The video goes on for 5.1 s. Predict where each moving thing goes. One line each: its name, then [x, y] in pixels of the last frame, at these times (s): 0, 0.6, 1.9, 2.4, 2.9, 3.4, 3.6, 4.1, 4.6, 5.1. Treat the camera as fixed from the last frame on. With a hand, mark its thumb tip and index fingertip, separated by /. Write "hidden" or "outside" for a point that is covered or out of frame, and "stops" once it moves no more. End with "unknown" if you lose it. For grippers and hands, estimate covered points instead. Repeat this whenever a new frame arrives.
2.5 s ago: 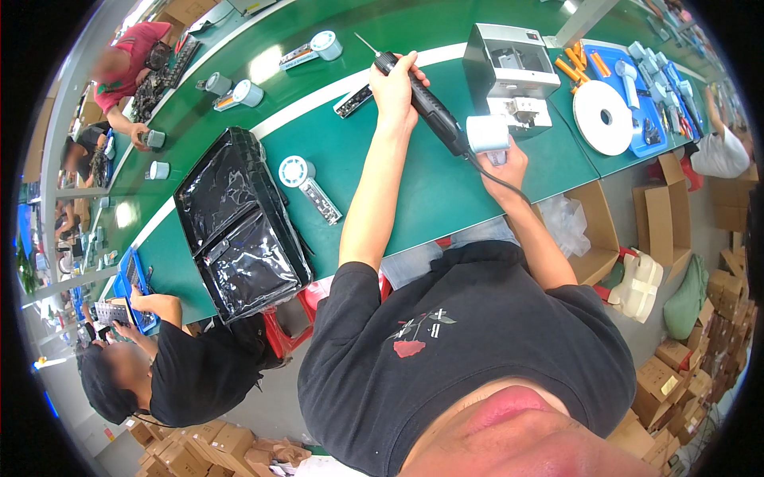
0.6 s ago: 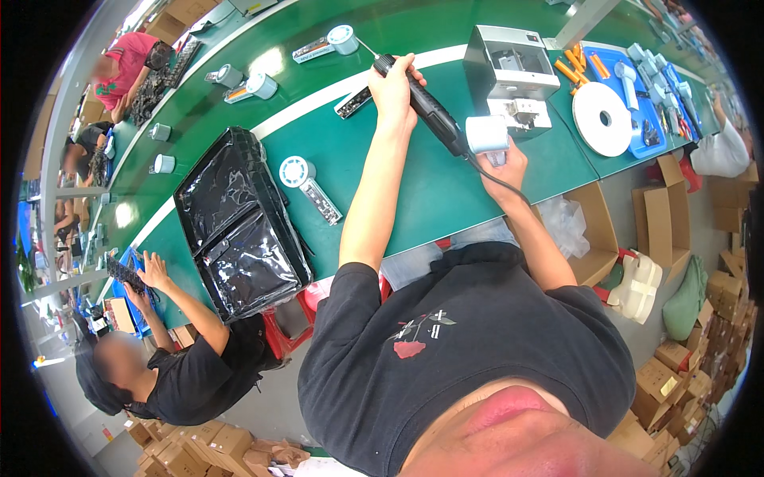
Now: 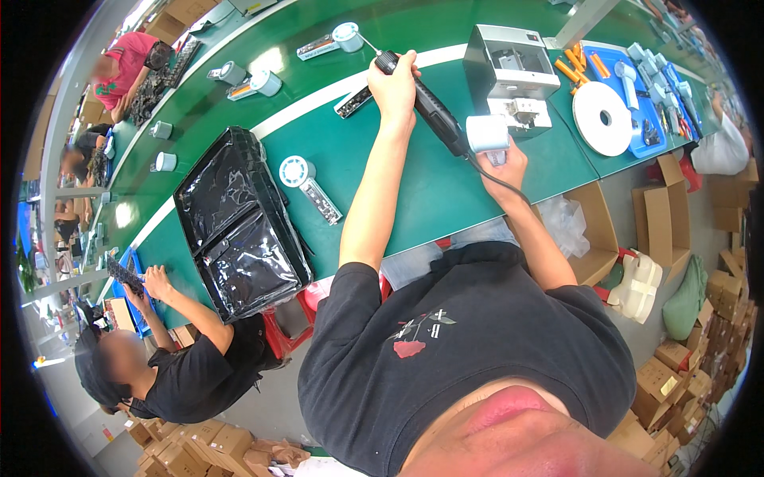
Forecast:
black electric screwdriver: [431, 106] [432, 105] [445, 96] [447, 94] [447, 93] [448, 100] [442, 101] [505, 112] [549, 127] [583, 167]
light blue handheld fan: [489, 138] [489, 138] [507, 129] [511, 127] [511, 125] [511, 129] [505, 134] [558, 118] [608, 132] [628, 159]
light blue handheld fan: [356, 101] [356, 101] [356, 101] [356, 101] [356, 101] [356, 101] [356, 101] [356, 101] [362, 68] outside
left hand: [411, 52]/[402, 59] [414, 53]/[404, 69] [440, 75]/[413, 62] [450, 76]/[417, 61] [451, 77]/[419, 64] [449, 81]/[424, 66] [442, 79]/[413, 64] [479, 79]/[465, 77] [359, 82]/[343, 64] outside
right hand: [478, 147]/[487, 135] [478, 146]/[487, 132] [490, 141]/[497, 136] [491, 139]/[500, 136] [492, 137]/[502, 133] [490, 142]/[499, 141] [483, 147]/[492, 142] [526, 143]/[542, 106] [579, 139]/[588, 119] [618, 177]/[613, 157]

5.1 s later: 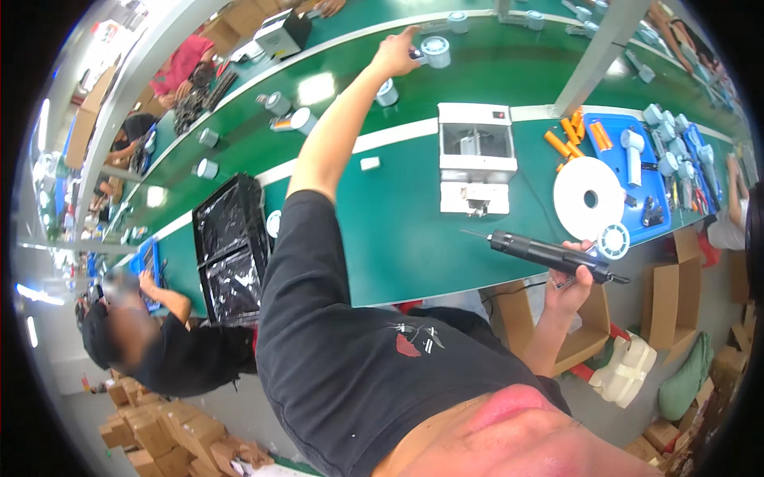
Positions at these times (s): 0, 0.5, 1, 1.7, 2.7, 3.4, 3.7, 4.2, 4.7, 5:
black electric screwdriver: [544, 254] [545, 268] [503, 275] [425, 275] [411, 268] [429, 275] [432, 276] [429, 279] [431, 273] [436, 276]
light blue handheld fan: [600, 248] [596, 262] [557, 260] [436, 250] [408, 244] [329, 199] [361, 112] [376, 66] [379, 73] [379, 73]
light blue handheld fan: [427, 54] [449, 65] stops
light blue handheld fan: [386, 93] [386, 93] [371, 132] [377, 180] stops
light blue handheld fan with orange battery: [295, 122] [295, 122] [295, 122] [295, 122] [295, 122] [295, 122] [295, 122] [295, 122] [335, 107] [321, 110]
left hand: [417, 63]/[418, 30] [379, 87]/[392, 53] [372, 150]/[356, 112] [414, 248]/[423, 234] [422, 234]/[432, 223] [354, 176]/[349, 158] [364, 110]/[361, 101] [372, 75]/[377, 65] [325, 115]/[329, 106] [316, 120]/[309, 112]
right hand: [581, 268]/[586, 244] [579, 280]/[581, 258] [545, 281]/[543, 256] [447, 269]/[444, 229] [416, 247]/[417, 230] [455, 249]/[444, 234] [453, 258]/[446, 239] [450, 262]/[446, 243] [453, 252]/[448, 241] [462, 246]/[456, 254]

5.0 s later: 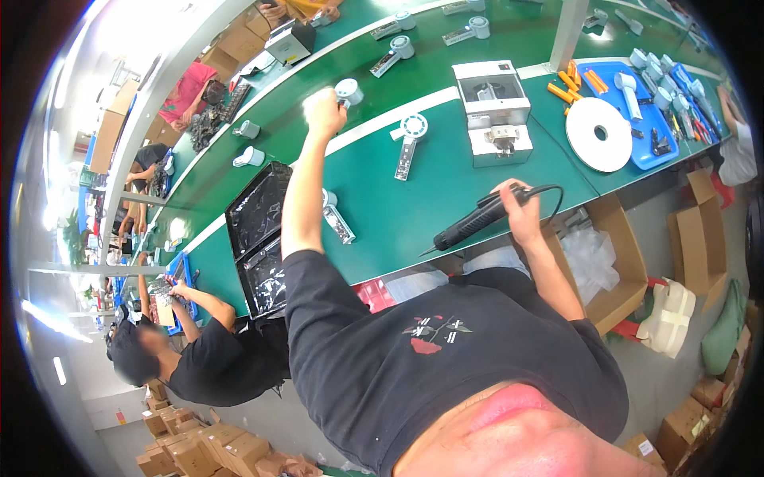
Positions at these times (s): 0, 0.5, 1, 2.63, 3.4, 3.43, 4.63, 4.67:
black electric screwdriver: [480, 219] [543, 187] [544, 192] [531, 185] [518, 171] [515, 171] [531, 116] [528, 119]
light blue handheld fan with orange battery: [345, 98] [447, 186] [456, 188] [455, 189] [453, 186] [454, 186] [462, 185] [462, 185]
left hand: [342, 107]/[334, 101] [452, 193]/[435, 164] [462, 158]/[442, 133] [467, 211]/[455, 198] [462, 213]/[457, 195] [461, 217]/[456, 196] [488, 227]/[477, 198] [488, 226]/[477, 198]
right hand: [499, 185]/[495, 196] [545, 159]/[554, 155] [558, 200]/[570, 151] [520, 162]/[543, 138] [496, 161]/[511, 128] [492, 164]/[506, 130] [517, 69]/[517, 76] [517, 73]/[518, 82]

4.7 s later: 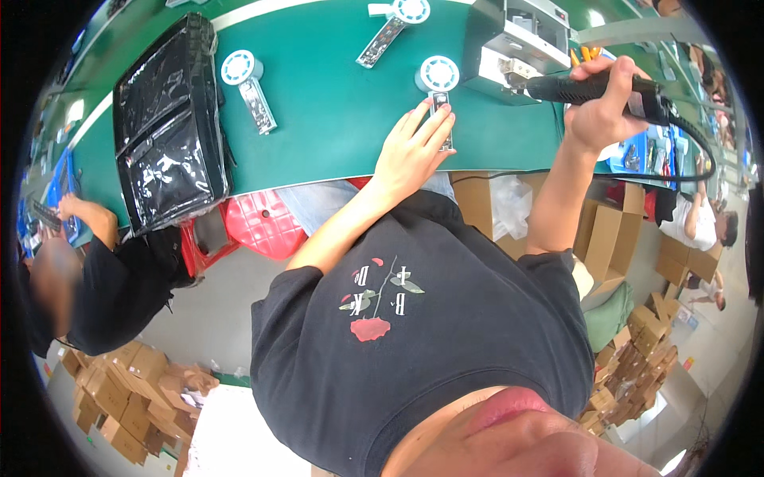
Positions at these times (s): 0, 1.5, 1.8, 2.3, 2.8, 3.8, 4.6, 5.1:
black electric screwdriver: [593, 92] [529, 69] [527, 69] [608, 73] [567, 137] [533, 140] [528, 153] [580, 119]
right hand: [620, 52]/[608, 55] [530, 25]/[530, 29] [517, 31]/[518, 36] [632, 40]/[628, 43] [595, 99]/[590, 100] [534, 105]/[549, 103] [520, 138]/[545, 121] [616, 95]/[603, 87]

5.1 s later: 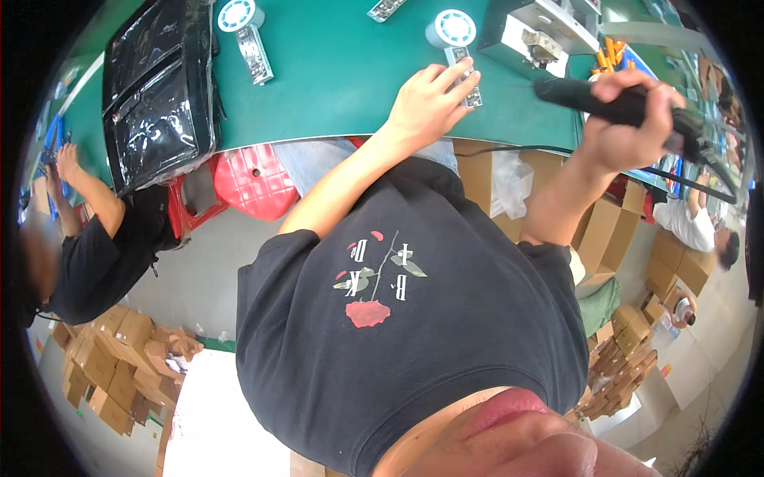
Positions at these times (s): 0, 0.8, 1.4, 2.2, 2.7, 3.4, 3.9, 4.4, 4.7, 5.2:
black electric screwdriver: [614, 107] [594, 129] [590, 126] [582, 118] [578, 112] [599, 97] [619, 65] [556, 25] [545, 17] [545, 22]
right hand: [655, 93]/[642, 82] [622, 103]/[625, 101] [615, 95]/[620, 97] [597, 87]/[599, 85] [578, 84]/[590, 77] [639, 77]/[631, 68] [644, 28]/[640, 33] outside outside outside

